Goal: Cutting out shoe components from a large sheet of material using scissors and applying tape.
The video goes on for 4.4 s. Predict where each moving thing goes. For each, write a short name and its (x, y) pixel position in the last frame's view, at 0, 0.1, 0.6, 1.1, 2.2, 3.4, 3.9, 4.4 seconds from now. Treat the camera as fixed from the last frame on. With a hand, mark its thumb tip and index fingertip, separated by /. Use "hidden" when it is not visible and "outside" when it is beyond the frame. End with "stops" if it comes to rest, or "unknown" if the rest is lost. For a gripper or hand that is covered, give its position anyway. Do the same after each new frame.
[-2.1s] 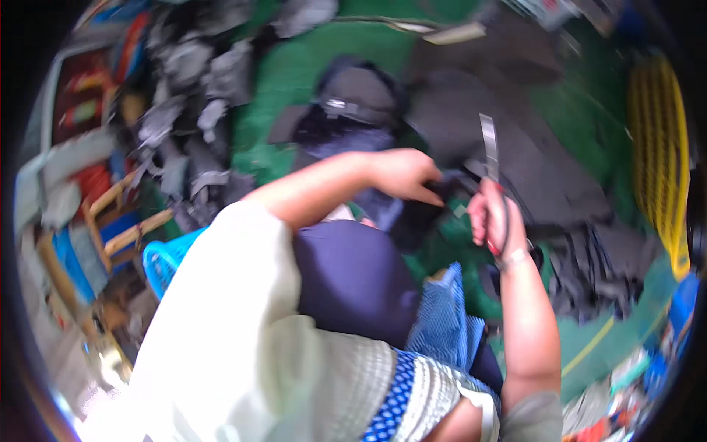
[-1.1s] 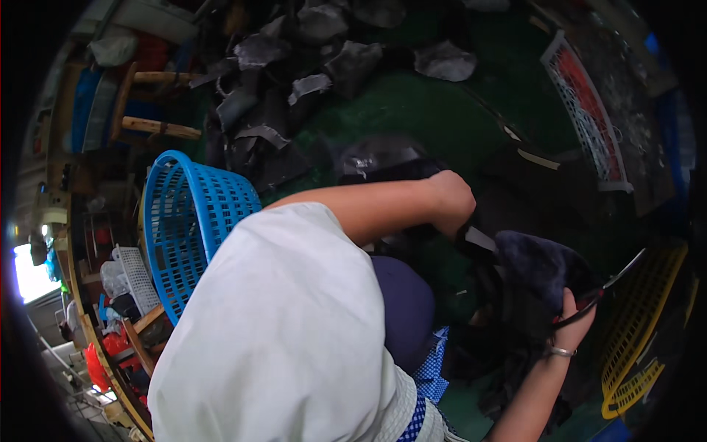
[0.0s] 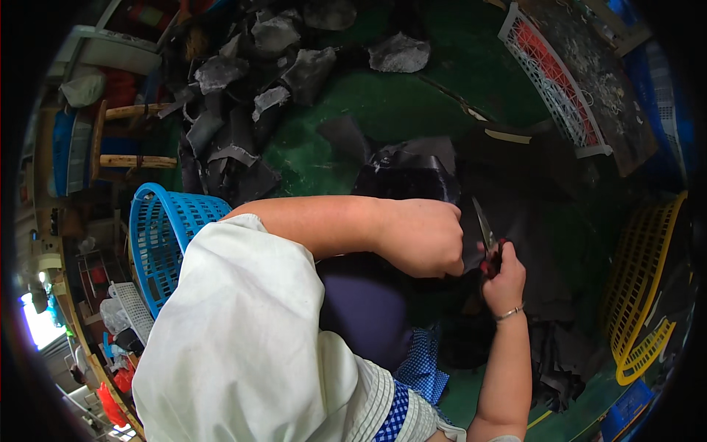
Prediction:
red-handled scissors: (490, 245) (510, 232) (576, 325) (476, 305) (554, 269) (545, 267) (560, 286) (558, 283)
gray fur-lined shoe upper: (492, 227) (487, 210) (545, 264) (523, 265) hidden hidden hidden hidden
gray fur-lined shoe upper: (409, 177) (405, 170) (415, 206) (417, 205) (502, 236) (476, 284) (500, 213) (542, 233)
gray fur-lined shoe upper: hidden hidden hidden hidden (369, 230) (342, 131) stops
left hand: (434, 271)/(435, 261) (431, 266)/(432, 245) (448, 244)/(463, 223) (442, 245)/(459, 224) (389, 199)/(393, 180) (494, 267)/(500, 272) (488, 230)/(499, 224) (462, 249)/(485, 218)
right hand: (488, 264)/(497, 244) (506, 257)/(513, 245) (557, 310)/(557, 306) (479, 306)/(454, 322) (523, 264)/(535, 246) (523, 267)/(531, 264) (530, 272)/(537, 271) (539, 261)/(553, 244)

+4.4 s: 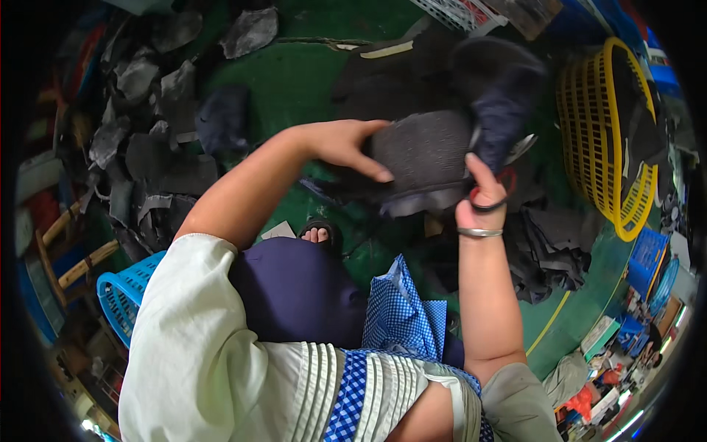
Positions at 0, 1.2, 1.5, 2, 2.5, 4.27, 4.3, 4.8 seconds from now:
red-handled scissors: (504, 171) (514, 219) (443, 252) (402, 209) (563, 175) (573, 142) (577, 142) (492, 228)
gray fur-lined shoe upper: (458, 127) (470, 185) (470, 185) (470, 185) (470, 185) (470, 185) (470, 185) hidden
gray fur-lined shoe upper: (226, 122) (314, 198) (316, 197) (300, 161) (494, 131) (497, 108) (498, 108) (469, 167)
gray fur-lined shoe upper: (166, 166) (166, 166) (166, 166) (166, 166) (264, 143) (329, 201) (327, 202) (332, 195)
left hand: (379, 182)/(393, 140) (359, 187)/(362, 177) (353, 187)/(356, 176) (311, 199)/(319, 183) (345, 176)/(349, 154) (352, 165)/(379, 164) (353, 188)/(371, 184) (393, 160)/(380, 151)
right hand: (469, 157)/(479, 134) (517, 221)/(494, 238) (448, 256)/(439, 279) (398, 207)/(377, 233) (525, 155)/(535, 157) (528, 113)/(530, 96) (543, 115)/(545, 103) (483, 237)/(469, 251)

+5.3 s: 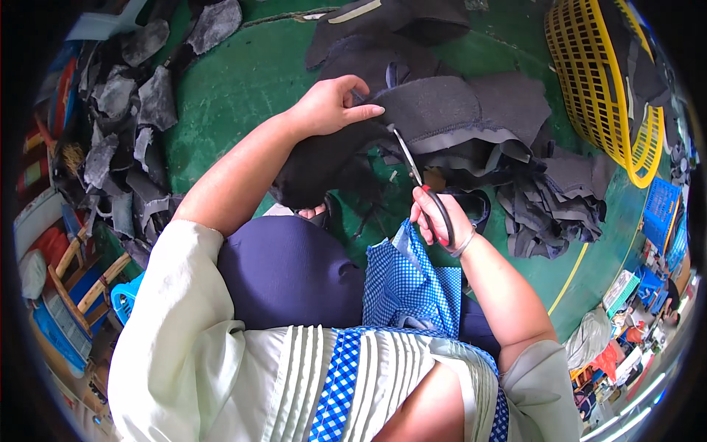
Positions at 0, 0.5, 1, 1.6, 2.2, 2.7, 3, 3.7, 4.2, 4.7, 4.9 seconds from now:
red-handled scissors: (423, 188) (408, 135) (575, 168) (482, 258) (403, 220) stops
gray fur-lined shoe upper: (326, 164) (313, 161) (506, 136) (506, 136) (506, 136) (517, 76) (451, 125) (357, 109) (363, 125) (355, 148) (348, 150)
left hand: (377, 114)/(361, 94) (396, 141)/(386, 104) outside/(558, 410) (557, 415)/(544, 402) (539, 328)/(547, 312) (409, 163)/(434, 138) (353, 137)/(409, 84) (314, 111)/(329, 72) (347, 157)/(348, 152) (168, 132)/(151, 128) (186, 142)/(178, 136)
right hand: (416, 190)/(415, 221) (375, 182)/(398, 144) (557, 151)/(559, 161) (478, 271)/(488, 263) (441, 238)/(444, 231) (538, 118)/(535, 115) (486, 110)/(474, 88) (397, 85)/(386, 74) (397, 106)/(396, 99) (395, 131)/(396, 127) (384, 132)/(385, 128)

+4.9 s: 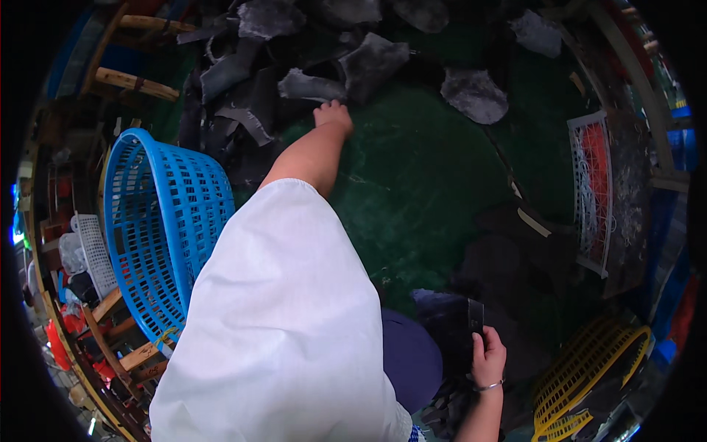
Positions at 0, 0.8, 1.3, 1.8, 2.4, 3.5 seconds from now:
gray fur-lined shoe upper: (451, 320) (453, 347) (582, 428) (507, 343) (502, 385) (508, 362)
left hand: (342, 122)/(341, 106) (465, 339)/(477, 322) (564, 321)/(571, 303) (506, 304)/(496, 292) (477, 406)/(485, 391) (487, 371)/(503, 361)
right hand: (476, 335)/(478, 332) (476, 354)/(481, 345) (565, 418)/(576, 419) (467, 363)/(463, 364) (493, 407)/(491, 391) (474, 395)/(477, 398)

